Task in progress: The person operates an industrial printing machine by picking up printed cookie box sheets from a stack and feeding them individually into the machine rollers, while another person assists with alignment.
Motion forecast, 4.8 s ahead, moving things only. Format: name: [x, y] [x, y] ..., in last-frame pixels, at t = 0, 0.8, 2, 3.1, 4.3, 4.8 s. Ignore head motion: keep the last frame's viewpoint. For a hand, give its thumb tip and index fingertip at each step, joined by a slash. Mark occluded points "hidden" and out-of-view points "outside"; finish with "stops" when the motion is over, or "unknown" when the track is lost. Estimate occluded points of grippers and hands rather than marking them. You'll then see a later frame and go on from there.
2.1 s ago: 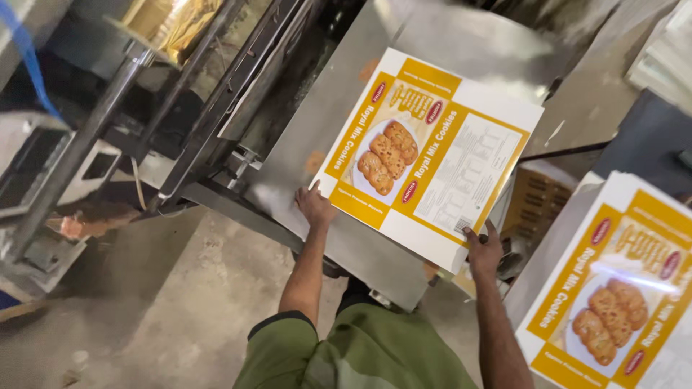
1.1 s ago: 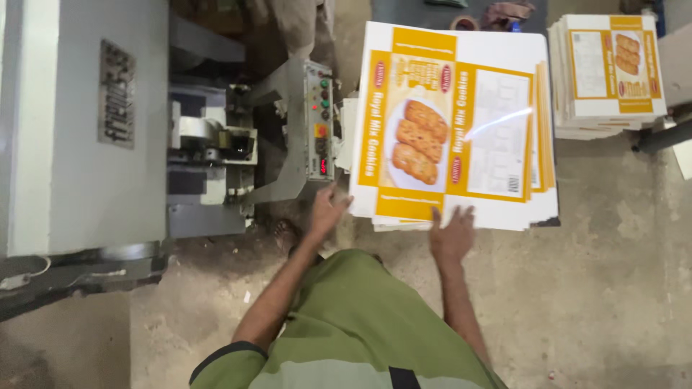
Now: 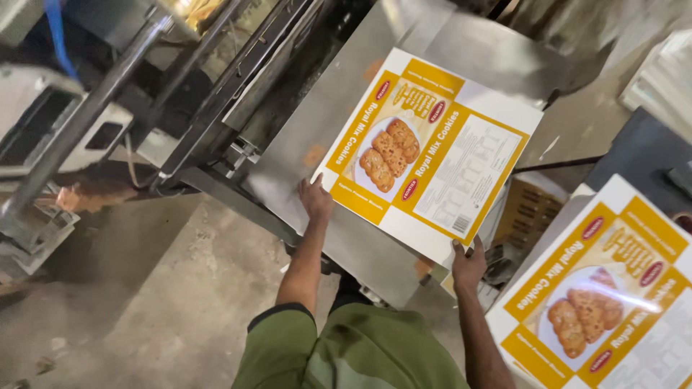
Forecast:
printed cookie box sheet: [611, 313] [611, 313] [467, 163] hidden hidden hidden
printed cookie box sheet: hidden hidden [640, 316] [640, 316] [448, 159] [432, 155]
left hand: [321, 186]/[322, 173] [362, 183]/[369, 173] [349, 188]/[351, 175] [458, 243]/[464, 231] [337, 187]/[337, 174] [303, 169]/[305, 157]
right hand: [457, 243]/[475, 237] [607, 364]/[643, 377] [502, 251]/[516, 242] [606, 387]/outside [478, 242]/[499, 235] [476, 264]/[480, 247]

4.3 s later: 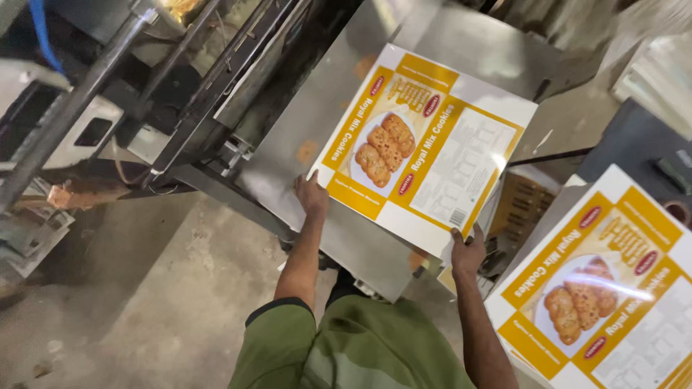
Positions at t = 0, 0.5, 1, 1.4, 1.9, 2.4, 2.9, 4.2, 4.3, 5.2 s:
printed cookie box sheet: [424, 151] [403, 142] hidden hidden hidden hidden hidden hidden hidden hidden
printed cookie box sheet: [611, 303] [611, 303] [619, 300] [630, 290] [496, 163] [418, 141] hidden hidden hidden hidden
printed cookie box sheet: hidden hidden hidden hidden [622, 294] [622, 294] [622, 294] [464, 156] [439, 149] hidden
left hand: [318, 183]/[318, 171] [282, 164]/[284, 153] [479, 287]/[474, 261] [526, 254]/[525, 235] [363, 180]/[365, 163] [312, 179]/[303, 169] [318, 180]/[323, 172] [347, 184]/[348, 170] [334, 181]/[334, 168] [410, 183]/[417, 176]
right hand: [456, 231]/[476, 224] [451, 247]/[455, 231] [550, 353]/[582, 365] [598, 376]/outside [541, 267]/[553, 256] [449, 225]/[459, 219] [568, 320]/[605, 322] [498, 242]/[514, 233] [473, 225]/[489, 217] [654, 329]/[662, 324]

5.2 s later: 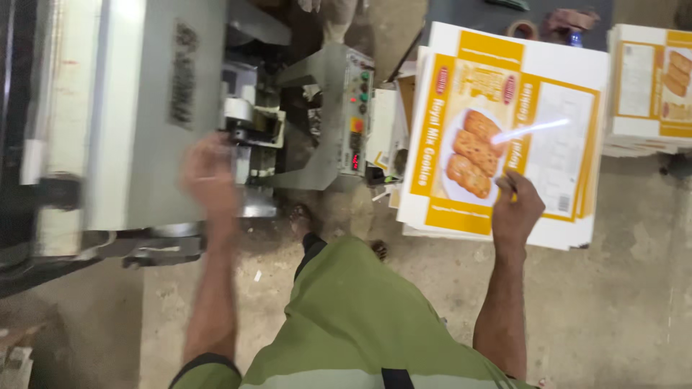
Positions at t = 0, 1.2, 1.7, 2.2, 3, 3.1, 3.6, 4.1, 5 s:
printed cookie box sheet: [510, 135] [302, 90] [247, 93] hidden hidden hidden hidden hidden hidden
printed cookie box sheet: hidden [505, 152] [505, 152] [505, 152] [421, 65] [380, 43] [263, 86] [186, 92] hidden
printed cookie box sheet: hidden hidden hidden hidden [517, 142] [517, 142] [517, 142] [517, 142] [483, 114]
left hand: [220, 151]/[220, 141] [200, 165]/[193, 151] [152, 172]/[147, 162] [255, 160]/[256, 146] [295, 124]/[280, 96] [254, 127]/[236, 100] [184, 173]/[175, 161] [130, 149]/[124, 136] [385, 138]/[379, 118]
right hand: [505, 183]/[510, 174] [353, 147]/[361, 130] [307, 157]/[313, 150] [496, 215]/[526, 215] [497, 189]/[487, 176] [472, 162]/[468, 152] [334, 160]/[345, 147] [407, 177]/[420, 160] [525, 215]/[536, 208]

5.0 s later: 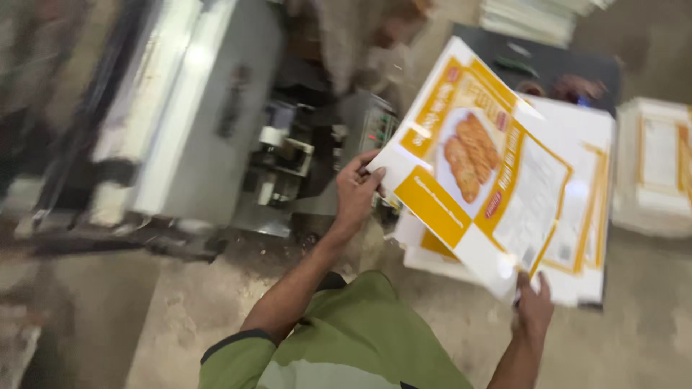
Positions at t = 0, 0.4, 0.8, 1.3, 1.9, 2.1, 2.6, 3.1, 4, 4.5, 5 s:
printed cookie box sheet: [484, 173] [353, 110] [313, 137] hidden hidden hidden hidden hidden hidden hidden hidden
printed cookie box sheet: hidden [513, 211] [513, 211] [513, 211] [497, 184] [490, 188] [365, 127] [297, 133] hidden hidden hidden
printed cookie box sheet: hidden hidden hidden hidden hidden hidden [508, 209] [508, 209] [513, 183] [449, 148] [311, 127]
left hand: [382, 174]/[380, 157] [231, 172]/[228, 158] [217, 188]/[213, 178] [146, 160]/[148, 150] [399, 224]/[394, 207] [401, 206]/[395, 194] [250, 176]/[248, 161] [198, 191]/[196, 183] [412, 225]/[403, 207] [329, 157]/[322, 133] [230, 187]/[226, 176]
right hand: [521, 274]/[535, 270] [394, 199]/[407, 187] [346, 196]/[359, 185] [408, 219]/[425, 207] [477, 258]/[496, 258] [523, 271]/[560, 280] [412, 204]/[424, 192] [333, 182]/[342, 173] [479, 264]/[506, 261] [496, 249]/[499, 239] [357, 183]/[372, 170]

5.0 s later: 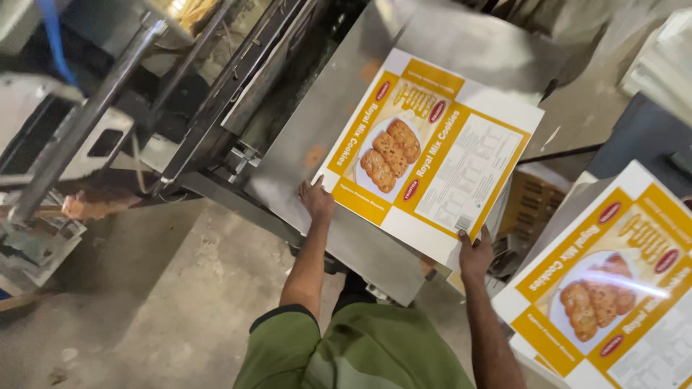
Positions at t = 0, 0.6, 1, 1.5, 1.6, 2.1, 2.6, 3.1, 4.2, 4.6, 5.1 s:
printed cookie box sheet: [429, 157] [371, 127] hidden hidden hidden hidden hidden hidden hidden hidden hidden
printed cookie box sheet: [622, 297] [622, 297] [609, 277] [602, 270] [589, 231] [436, 160] [407, 142] hidden hidden hidden hidden
printed cookie box sheet: hidden hidden hidden [649, 319] [649, 319] [649, 319] [649, 319] [649, 319] [448, 166] [426, 163] hidden
left hand: [323, 188]/[322, 176] [292, 165]/[294, 154] [497, 288]/[491, 269] [535, 245]/[537, 223] [495, 224]/[497, 199] [330, 188]/[329, 177] [294, 175]/[288, 169] [499, 269]/[496, 249] [339, 190]/[341, 179] [318, 185]/[319, 177] [390, 196]/[400, 190]
right hand: [462, 233]/[482, 223] [491, 266]/[503, 251] [578, 373]/[611, 382] outside/[619, 376] [616, 363]/[611, 344] [468, 233]/[486, 225] [463, 244]/[467, 231] [607, 376]/outside [480, 243]/[503, 234] [456, 241]/[463, 234] [646, 361]/[652, 352]

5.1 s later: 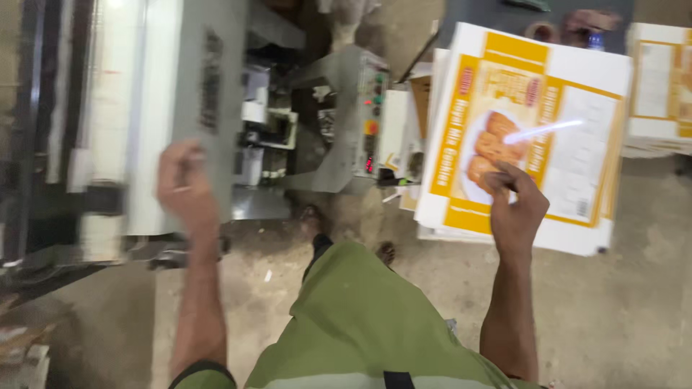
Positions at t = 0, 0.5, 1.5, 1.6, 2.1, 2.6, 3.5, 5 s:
printed cookie box sheet: [530, 138] [526, 107] [282, 92] [273, 88] hidden hidden hidden hidden
printed cookie box sheet: hidden hidden [526, 128] [526, 128] [526, 128] [504, 113] [297, 90] hidden
printed cookie box sheet: hidden hidden hidden hidden hidden hidden [488, 130] [488, 114]
left hand: [193, 163]/[196, 152] [430, 177]/[416, 158] [200, 174]/[192, 163] [192, 174]/[186, 166] [207, 157]/[208, 147] [419, 180]/[410, 162] [202, 170]/[192, 156] [364, 124]/[358, 95]
right hand: [498, 189]/[499, 178] [510, 200]/[533, 195] [343, 149]/[352, 137] [331, 148]/[340, 136] [466, 162]/[492, 148] [505, 202]/[519, 200] [344, 145]/[358, 131] [528, 189]/[532, 184]

